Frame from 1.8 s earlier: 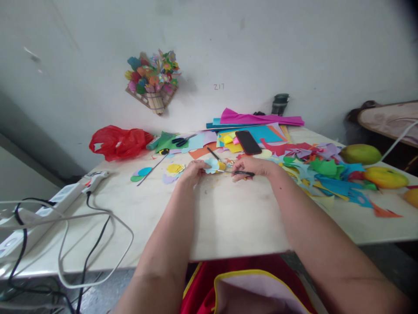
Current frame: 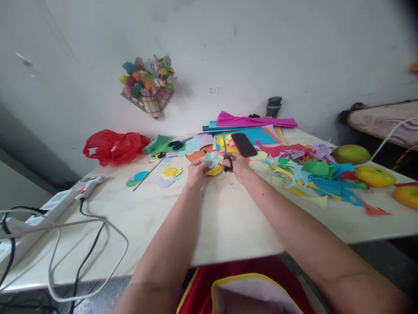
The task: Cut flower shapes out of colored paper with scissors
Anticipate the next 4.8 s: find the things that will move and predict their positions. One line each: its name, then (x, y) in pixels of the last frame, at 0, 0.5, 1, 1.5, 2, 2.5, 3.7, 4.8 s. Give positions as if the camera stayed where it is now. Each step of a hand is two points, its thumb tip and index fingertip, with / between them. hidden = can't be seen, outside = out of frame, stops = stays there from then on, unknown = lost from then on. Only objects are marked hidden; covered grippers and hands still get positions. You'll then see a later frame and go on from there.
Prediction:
black-handled scissors: (227, 156) (226, 156) (229, 155) (226, 156) (225, 154) (228, 154) (223, 167) (223, 167)
left hand: (212, 161)/(205, 165) (212, 162)/(206, 165) (212, 164)/(205, 165) (214, 167)/(208, 168) (217, 166)/(214, 164) (216, 163)/(213, 163) (208, 163)/(206, 162) (208, 163)/(206, 162)
right hand: (217, 161)/(222, 156) (217, 161)/(222, 156) (222, 163)/(225, 155) (217, 163)/(221, 155) (217, 161)/(221, 154) (218, 156)/(224, 152) (214, 172)/(221, 173) (214, 172)/(222, 173)

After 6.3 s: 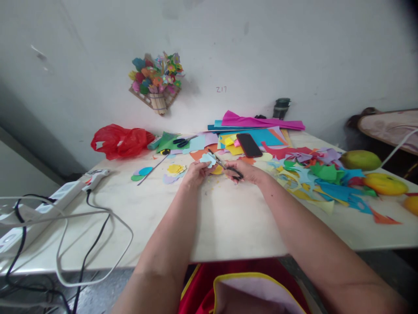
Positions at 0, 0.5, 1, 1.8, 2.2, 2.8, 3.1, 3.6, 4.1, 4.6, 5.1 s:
black-handled scissors: (228, 168) (230, 168) (236, 158) (228, 155) (229, 154) (237, 167) (240, 171) (235, 175) stops
light blue paper flower: (208, 160) (208, 159) (212, 162) (221, 166) (220, 163) (206, 158) (208, 161) stops
left hand: (210, 163)/(211, 161) (210, 164)/(210, 161) (215, 166)/(214, 165) (223, 170)/(221, 169) (220, 167)/(217, 166) (206, 161)/(203, 160) (208, 164)/(205, 162) stops
right hand: (221, 174)/(226, 173) (222, 173)/(229, 174) (230, 168)/(232, 164) (220, 164)/(223, 155) (218, 159)/(224, 154) (231, 176)/(236, 176) (236, 182)/(236, 179) (233, 185)/(235, 180) (232, 184)/(234, 179) stops

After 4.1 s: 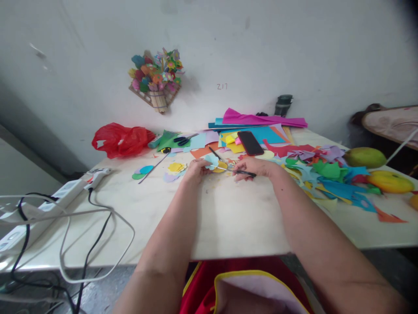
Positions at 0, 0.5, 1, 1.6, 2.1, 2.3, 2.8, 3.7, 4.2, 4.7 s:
black-handled scissors: (236, 172) (235, 171) (235, 171) (234, 170) (234, 170) (234, 170) (235, 173) (236, 162) (228, 165) (226, 171)
right hand: (233, 182)/(235, 177) (232, 182)/(233, 177) (231, 181)/(233, 176) (230, 180)/(232, 176) (230, 181)/(232, 176) (230, 181)/(232, 177) (231, 183)/(234, 177) (228, 169)/(232, 166) (227, 169)/(228, 163) (225, 173)/(224, 167)

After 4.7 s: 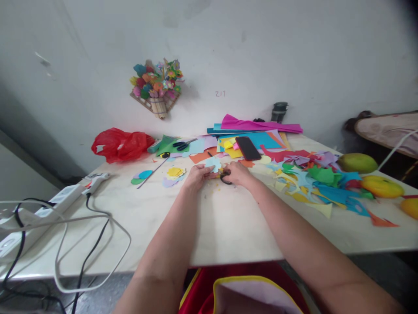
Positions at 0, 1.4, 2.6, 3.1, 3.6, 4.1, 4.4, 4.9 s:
black-handled scissors: (225, 176) (225, 175) hidden (229, 160) stops
light blue paper flower: (214, 163) (245, 169) hidden hidden hidden hidden hidden hidden
yellow paper flower: hidden (218, 165) (206, 159) (215, 164) (219, 171) (216, 170) stops
left hand: (215, 167)/(212, 168) (222, 168)/(222, 169) (210, 161)/(209, 161) (218, 167)/(217, 166) (222, 167)/(220, 170) (213, 157)/(214, 167) (202, 153)/(212, 164) (220, 166)/(217, 169)
right hand: (224, 177)/(222, 172) (248, 167)/(247, 166) unknown

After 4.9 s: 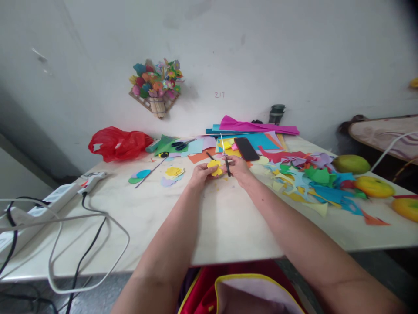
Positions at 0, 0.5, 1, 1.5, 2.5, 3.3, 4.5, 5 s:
black-handled scissors: (226, 159) (226, 159) (228, 159) (224, 168) stops
yellow paper flower: (215, 167) (214, 167) (210, 164) (207, 162) stops
left hand: (219, 166)/(216, 169) (213, 160)/(214, 163) (214, 162)/(212, 163) (212, 162)/(210, 162) (213, 166)/(212, 163) (212, 165)/(211, 163) stops
right hand: (218, 167)/(222, 160) (217, 167)/(222, 159) (220, 160)/(224, 162) (218, 171)/(223, 173) stops

